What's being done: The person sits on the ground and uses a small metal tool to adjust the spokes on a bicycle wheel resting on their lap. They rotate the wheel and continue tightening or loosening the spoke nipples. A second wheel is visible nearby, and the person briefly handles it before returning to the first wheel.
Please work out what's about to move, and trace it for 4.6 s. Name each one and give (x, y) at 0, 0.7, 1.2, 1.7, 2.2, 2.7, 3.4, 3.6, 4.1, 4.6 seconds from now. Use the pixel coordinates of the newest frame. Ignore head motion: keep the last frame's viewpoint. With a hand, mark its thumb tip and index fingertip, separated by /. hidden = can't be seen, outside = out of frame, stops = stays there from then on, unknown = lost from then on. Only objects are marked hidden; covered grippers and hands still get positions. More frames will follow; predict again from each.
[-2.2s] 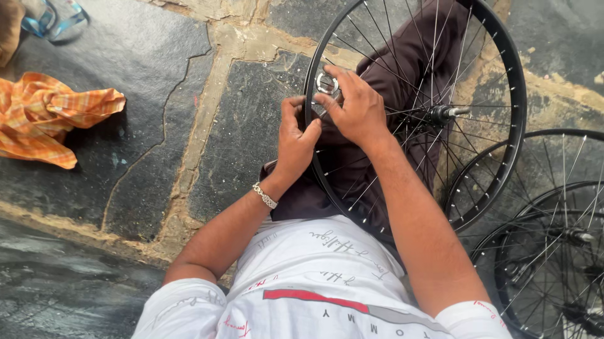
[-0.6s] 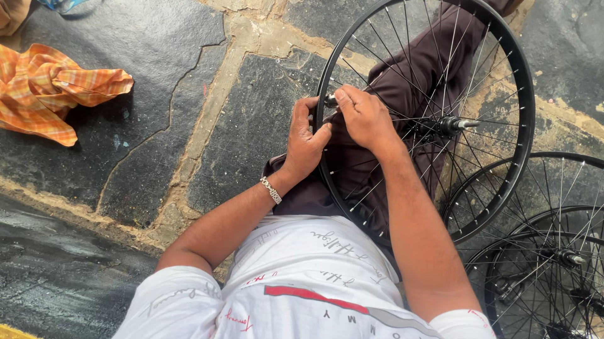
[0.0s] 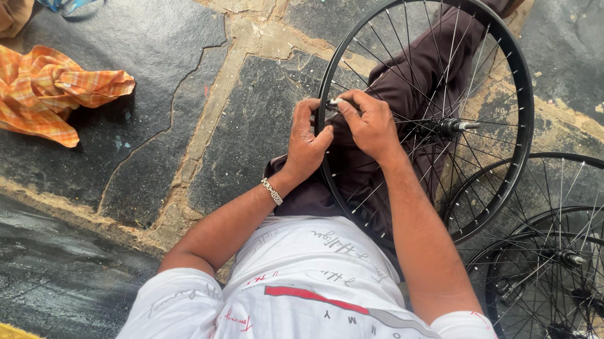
small round metal spoke wrench: (335, 104) (337, 99) (333, 120) (333, 126) (334, 126) (332, 113) (326, 111) (326, 114) (327, 118) (327, 122)
left hand: (329, 128)/(323, 105) (330, 130)/(324, 106) (331, 145)/(321, 118) (330, 148)/(320, 120) (332, 146)/(322, 118) (326, 129)/(323, 101) (322, 137)/(312, 120) stops
right hand: (341, 103)/(341, 100) (339, 103)/(341, 98) (337, 114)/(338, 115) (335, 117)/(332, 116) (336, 137)/(338, 117) (340, 114)/(342, 111) (333, 108)/(336, 103) (331, 111)/(331, 105) (331, 122)/(333, 116) (331, 126)/(333, 119)

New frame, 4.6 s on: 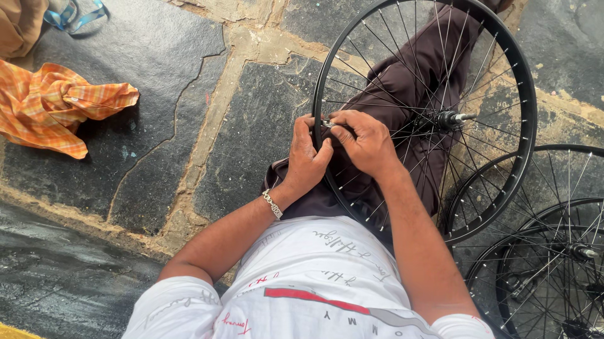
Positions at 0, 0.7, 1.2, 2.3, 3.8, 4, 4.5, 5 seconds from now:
black spoked bicycle wheel: (426, 120) (426, 117) (431, 118) (437, 120) (382, 120) (368, 112) (322, 32) (213, 89)
black spoked bicycle wheel: (564, 253) (564, 253) (564, 253) (564, 253) (564, 253) (564, 253) (561, 253) (540, 223)
small round metal spoke wrench: (328, 123) (345, 107) (340, 142) (339, 147) (462, 224) (460, 232) (493, 260) (527, 260)
left hand: (327, 140)/(318, 122) (332, 151)/(320, 121) (330, 149)/(318, 116) (325, 145)/(319, 118) (355, 141)/(380, 101) (344, 141)/(365, 97) (280, 119)/(262, 71) (218, 133)/(175, 103)
right hand: (333, 127)/(335, 121) (354, 107)/(353, 108) (340, 130)/(344, 132) (336, 151)/(347, 147) (470, 226)/(467, 227) (468, 232)/(462, 234) (491, 258)/(493, 264) (520, 217)/(521, 224)

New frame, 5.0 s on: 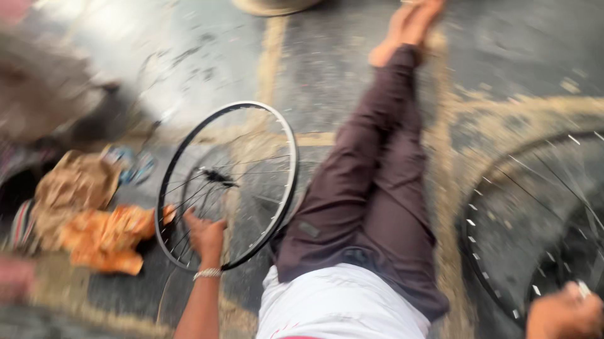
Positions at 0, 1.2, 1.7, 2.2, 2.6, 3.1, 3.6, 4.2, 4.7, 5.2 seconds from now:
black spoked bicycle wheel: (227, 186) (228, 179) (220, 182) (213, 181) (207, 207) stops
black spoked bicycle wheel: (562, 240) outside (566, 133) (493, 127) (402, 173) (419, 184) (414, 187) (424, 177) (405, 175) (396, 185)
small round metal spoke wrench: (582, 290) hidden hidden hidden (458, 226) (457, 242) (503, 261) (442, 257) (432, 253) (371, 240)
left hand: (227, 220)/(192, 205) (217, 192)/(198, 192) (209, 194)/(192, 192) (217, 174)/(197, 161) (305, 183)/(302, 159) (306, 186)/(309, 174) (289, 168)/(297, 171) (302, 145)/(304, 155) (308, 165)/(302, 151) (327, 225)/(311, 205)
right hand: (548, 239)/(555, 246) (423, 30)/(430, 35) (434, 80)/(436, 86) (485, 205)/(479, 208) (454, 229)/(448, 232) (453, 249)/(444, 256) (493, 265)/(492, 265) (441, 260)/(441, 260) (425, 258)/(426, 248) (368, 242)/(364, 226)

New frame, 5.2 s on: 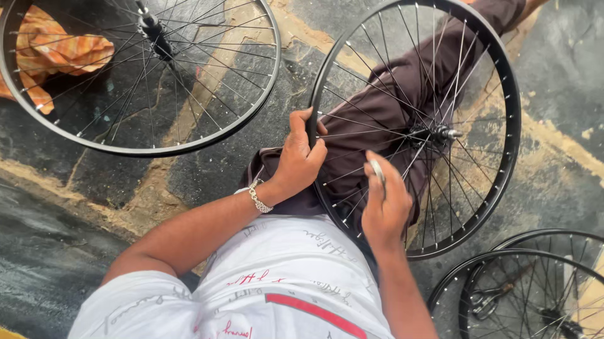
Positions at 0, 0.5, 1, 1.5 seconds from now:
small round metal spoke wrench: (377, 173) (337, 108) (338, 120) (339, 119)
right hand: (376, 174)/(373, 157) (339, 106)/(342, 100) (337, 108)/(332, 112) (338, 106)/(336, 118)

